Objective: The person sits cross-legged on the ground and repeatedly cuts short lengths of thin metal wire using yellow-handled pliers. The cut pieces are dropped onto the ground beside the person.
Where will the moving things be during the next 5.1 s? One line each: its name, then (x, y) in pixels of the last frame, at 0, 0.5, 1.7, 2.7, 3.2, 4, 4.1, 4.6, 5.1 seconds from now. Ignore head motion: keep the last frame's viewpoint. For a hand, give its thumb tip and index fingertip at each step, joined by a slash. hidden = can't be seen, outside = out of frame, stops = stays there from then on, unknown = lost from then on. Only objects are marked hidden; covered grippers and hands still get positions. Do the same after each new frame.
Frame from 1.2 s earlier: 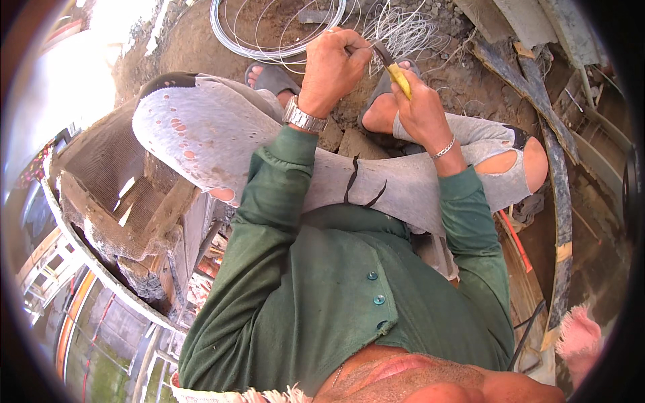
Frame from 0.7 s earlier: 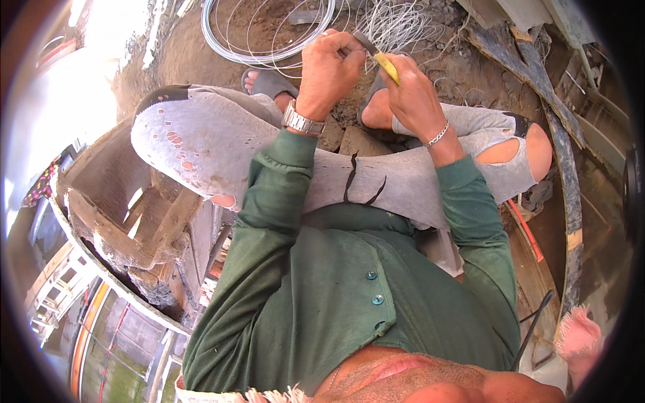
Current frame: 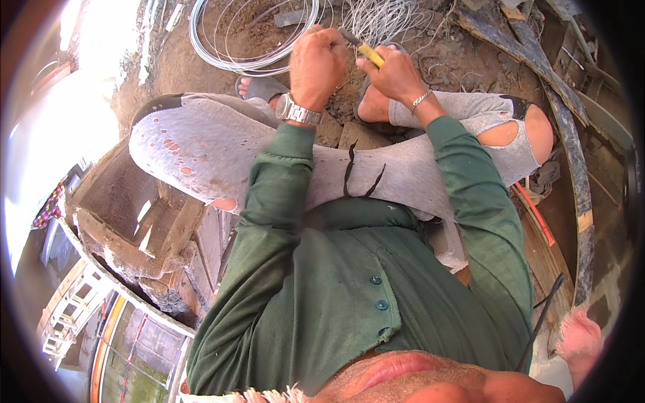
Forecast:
yellow-handled pliers: (366, 51) (366, 54) (386, 24) (372, 23) (382, 27) (452, 9) (448, 13) (389, 49) (376, 57)
long strand of thin metal wire: (337, 44) (94, 56) (359, 41) (341, 94) (356, 50) (368, 64) (363, 63) (341, 39) (337, 41)
left hand: (337, 42)/(337, 44) (86, 51)/(76, 47) (362, 51)/(364, 50) (391, 91)/(391, 90) (362, 57)/(355, 40) (360, 73)/(363, 65) (355, 67)/(358, 62) (342, 44)/(339, 38) (340, 44)/(339, 44)
right hand: (361, 61)/(377, 59) (363, 61)/(375, 61) (367, 32)/(369, 28) (360, 34)/(358, 34) (364, 38)/(368, 46) outside outside (391, 71)/(388, 66) (388, 74)/(385, 55)

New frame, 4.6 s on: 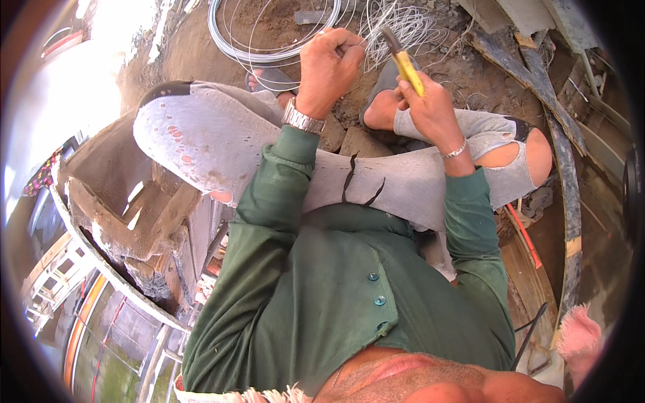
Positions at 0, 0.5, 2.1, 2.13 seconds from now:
yellow-handled pliers: (403, 60) (390, 66) (397, 55) (397, 58)
long strand of thin metal wire: (360, 44) (356, 46) (321, 28) (322, 31)
left hand: (360, 49)/(358, 43) (358, 49)/(357, 49) (310, 31)/(316, 26) (310, 33)/(316, 26)
right hand: (403, 81)/(400, 77) (399, 84)/(399, 65) (397, 66)/(407, 68) (396, 67)/(406, 69)

